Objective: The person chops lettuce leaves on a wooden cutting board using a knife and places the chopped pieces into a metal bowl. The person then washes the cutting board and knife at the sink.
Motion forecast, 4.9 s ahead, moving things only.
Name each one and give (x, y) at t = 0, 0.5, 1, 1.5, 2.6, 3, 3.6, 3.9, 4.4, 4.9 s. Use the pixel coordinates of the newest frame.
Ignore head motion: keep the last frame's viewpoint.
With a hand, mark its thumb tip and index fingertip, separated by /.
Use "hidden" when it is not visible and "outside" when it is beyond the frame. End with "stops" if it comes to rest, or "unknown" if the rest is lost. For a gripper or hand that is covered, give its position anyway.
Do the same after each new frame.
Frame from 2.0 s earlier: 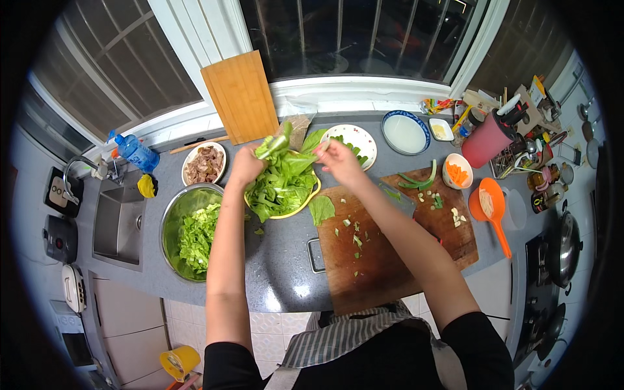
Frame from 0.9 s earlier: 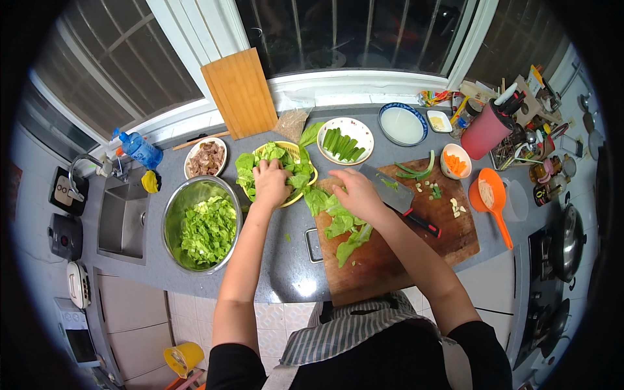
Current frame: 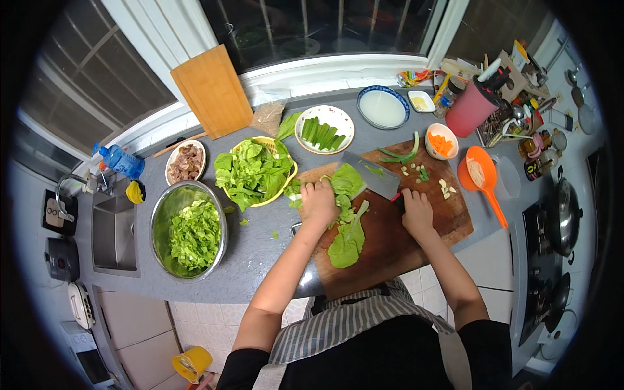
cleaver with red and black handle: (378, 179) (383, 179) (365, 203) (361, 207) (347, 189) (365, 179) (342, 211) (356, 196) (365, 191) (347, 190)
bunch of green lettuce leaves: (345, 213) (346, 212) (342, 224) (343, 218) (337, 211) (340, 209) (344, 208) (339, 181) (339, 196) (327, 203)
left hand: (332, 207)/(322, 180) (354, 236)/(332, 202) (307, 200)/(301, 182) (337, 219)/(325, 205) (308, 199)/(304, 184) (333, 238)/(331, 222) (321, 231)/(324, 216) (307, 180)/(305, 161) (340, 204)/(338, 189) (337, 205)/(337, 197)
right hand: (408, 211)/(406, 193) (409, 204)/(411, 187) (392, 233)/(400, 229) (390, 236)/(397, 230) (366, 214)/(374, 216) (386, 209)/(394, 211) (362, 233)/(371, 232) (373, 220)/(380, 221) (379, 216)/(386, 216) (371, 210)/(378, 210)

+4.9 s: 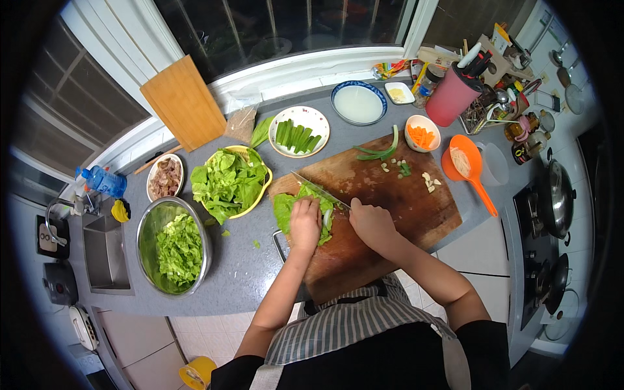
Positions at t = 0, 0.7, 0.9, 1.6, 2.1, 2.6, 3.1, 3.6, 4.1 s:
cleaver with red and black handle: (325, 193) (318, 189) (318, 187) (314, 188) (312, 192) (310, 194) (309, 198) (303, 203) (306, 215)
left hand: (317, 208)/(317, 200) (314, 205)/(313, 204) (312, 207)/(309, 206) (307, 209)/(306, 208) (305, 215)/(306, 211) (303, 218)/(304, 214) (300, 218)/(301, 214) (305, 221)/(305, 218) (303, 227)/(303, 222)
right hand: (352, 211)/(359, 211) (339, 213)/(348, 213) (344, 209)/(353, 209) (340, 210)/(349, 209) (341, 215)/(349, 214) (337, 218)/(346, 218) (335, 221)/(344, 220) (328, 225)/(337, 223) (330, 233)/(340, 233)

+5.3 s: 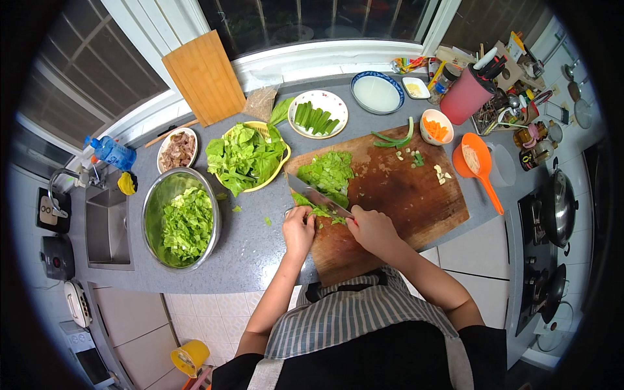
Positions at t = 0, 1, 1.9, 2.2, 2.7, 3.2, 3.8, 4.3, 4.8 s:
cleaver with red and black handle: (320, 199) (317, 202) (343, 182) (232, 196) (272, 155) (355, 152) (388, 154) (401, 163) (382, 166)
bunch of green lettuce leaves: (326, 181) (326, 179) (324, 171) (199, 183) (179, 212) hidden hidden hidden hidden
left hand: (312, 217)/(309, 213) (308, 213)/(308, 212) (325, 164)/(321, 158) (202, 173)/(195, 168) (211, 209)/(208, 199) (253, 212)/(246, 205) (312, 172)/(306, 171) (335, 189)/(340, 183) (230, 184)/(230, 175)
right hand: (349, 220)/(359, 220) (341, 222)/(351, 223) (353, 214)/(362, 216) (251, 229)/(264, 227) (289, 185)/(290, 188) (366, 181)/(365, 186) (395, 184)/(393, 188) (404, 191)/(405, 196) (389, 194)/(391, 200)

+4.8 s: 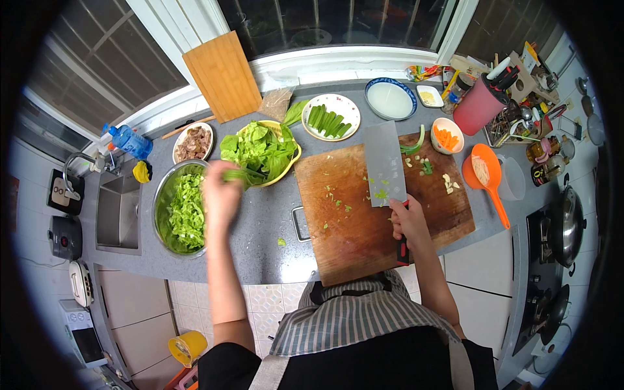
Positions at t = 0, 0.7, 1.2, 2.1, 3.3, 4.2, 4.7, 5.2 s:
cleaver with red and black handle: (386, 171) (381, 167) (373, 173) (371, 175) (388, 172) (389, 182) (385, 180) (390, 179)
bunch of lettuce leaves with white stems: hidden hidden (261, 154) (262, 156) (335, 189) (329, 183) stops
handful of large loose lettuce leaves: hidden hidden hidden hidden (250, 159) (257, 153) (251, 160) (235, 138)
left hand: (238, 181)/(237, 172) (233, 214)/(234, 211) (261, 133)/(246, 126) (256, 154)/(268, 140) (327, 184)/(349, 164) (250, 158)/(255, 149) (257, 174)/(259, 146) (216, 137)/(217, 134)
right hand: (391, 198)/(394, 204) (388, 197)/(389, 199) (385, 205)/(399, 211) (387, 208)/(399, 213) (398, 204)/(409, 209) (398, 215)/(409, 219) (396, 212)/(408, 217) (400, 211)/(411, 215)

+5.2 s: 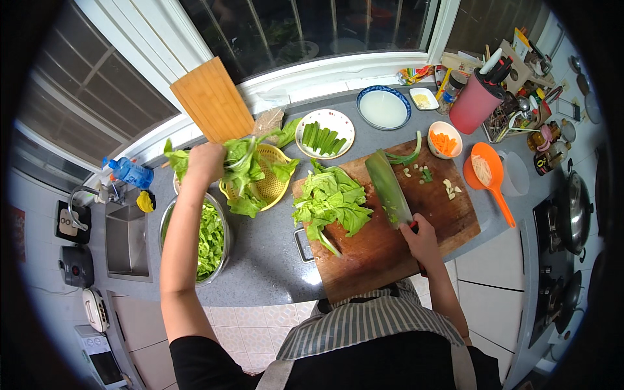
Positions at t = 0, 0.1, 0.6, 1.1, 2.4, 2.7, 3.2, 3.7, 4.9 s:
cleaver with red and black handle: (391, 193) (392, 194) (383, 199) (397, 190) (399, 189) (399, 184) (398, 181) (381, 188) (379, 206)
bunch of lettuce leaves with white stems: (331, 203) (331, 203) (344, 208) (344, 209) (336, 201) (336, 201) (341, 204) (343, 213) (346, 189)
handful of large loose lettuce leaves: (234, 164) (233, 164) (325, 191) (323, 184) (249, 178) stops
left hand: (215, 166)/(216, 161) (210, 172)/(212, 165) (333, 221)/(322, 183) (343, 222)/(342, 176) (281, 195)/(282, 183) (300, 191)/(312, 173) (331, 201)/(338, 158) (335, 249)/(333, 185) (329, 206)/(321, 180)
right hand: (403, 224)/(414, 227) (404, 225)/(415, 227) (398, 231)/(409, 233) (409, 222)/(421, 227) (411, 221)/(422, 224) (412, 221)/(423, 224) (410, 216)/(421, 218) (395, 214)/(404, 211) (389, 219)/(396, 221)

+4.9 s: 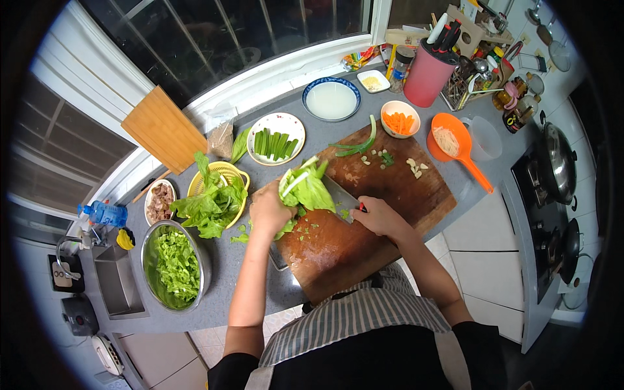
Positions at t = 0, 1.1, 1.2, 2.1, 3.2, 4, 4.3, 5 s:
cleaver with red and black handle: (341, 201) (343, 214) (342, 212) (326, 180) (319, 185) (312, 184) (312, 186) (309, 194)
bunch of lettuce leaves with white stems: (304, 191) (301, 205) stops
left hand: (291, 211)/(279, 186) (326, 223)/(287, 185) (328, 222)/(289, 184) (299, 215)/(296, 198) (299, 208)/(292, 197) (297, 205)/(290, 195) (309, 208)/(286, 189) (301, 201)/(294, 196)
right hand: (354, 212)/(363, 212) (355, 243)/(363, 243) (353, 242)/(360, 244) (348, 205)/(355, 203) (343, 207)/(351, 204) (342, 202)/(349, 201) (337, 208)/(344, 208) (333, 212)/(341, 213)

